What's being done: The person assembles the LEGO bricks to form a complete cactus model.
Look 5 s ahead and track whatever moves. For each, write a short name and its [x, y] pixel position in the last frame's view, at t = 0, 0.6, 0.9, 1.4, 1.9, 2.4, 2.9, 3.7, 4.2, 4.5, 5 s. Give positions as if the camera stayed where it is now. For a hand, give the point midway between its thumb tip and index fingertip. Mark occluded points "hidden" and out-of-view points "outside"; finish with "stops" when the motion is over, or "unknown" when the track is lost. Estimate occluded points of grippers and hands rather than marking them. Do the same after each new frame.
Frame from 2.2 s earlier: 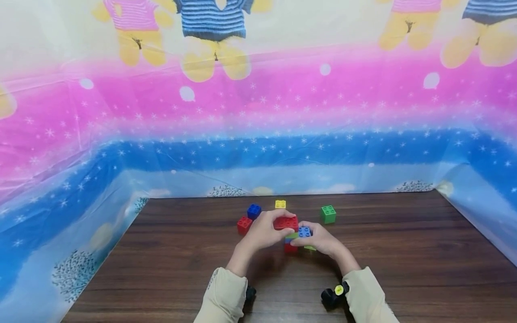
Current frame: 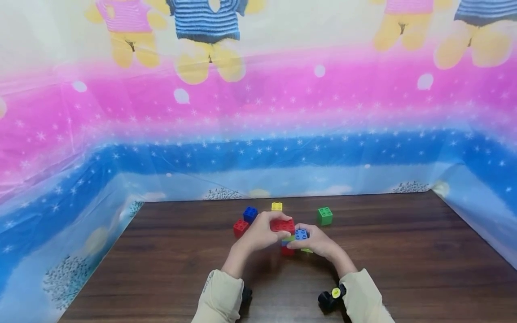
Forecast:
left hand: [286, 223] [285, 222] [282, 223] [277, 222] [269, 220] [256, 214] [242, 211] [241, 221] stops

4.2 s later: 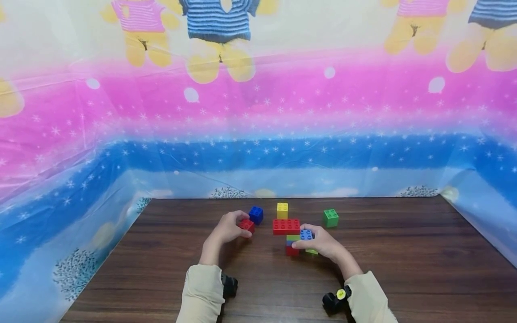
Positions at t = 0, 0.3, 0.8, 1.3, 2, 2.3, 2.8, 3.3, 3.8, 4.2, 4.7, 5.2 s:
small red square brick: [247, 226] [246, 226] [243, 227] [244, 221] [247, 213] [251, 212] [257, 209] [264, 209] [270, 209] stops
left hand: [246, 222] [247, 223] [246, 221] [247, 216] [250, 210] [253, 209] [260, 207] [267, 206] [272, 208] stops

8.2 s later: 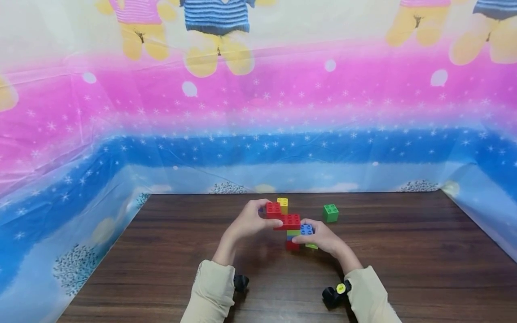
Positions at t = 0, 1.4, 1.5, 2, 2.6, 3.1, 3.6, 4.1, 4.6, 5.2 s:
right hand: [288, 229] [288, 229] [288, 229] [288, 228] [289, 229] [289, 229] [289, 228] [289, 228] [290, 223] [296, 222]

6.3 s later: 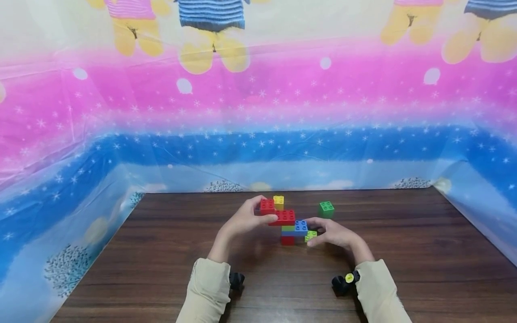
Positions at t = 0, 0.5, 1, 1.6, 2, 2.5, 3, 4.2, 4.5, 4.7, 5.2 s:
lime green square brick: [310, 236] [310, 235] [312, 231] [314, 218] [309, 220] [307, 223] [308, 222] [305, 224] stops
right hand: [298, 228] [300, 231] [299, 227] [302, 215] [298, 217] [295, 220] [296, 220] [294, 223] stops

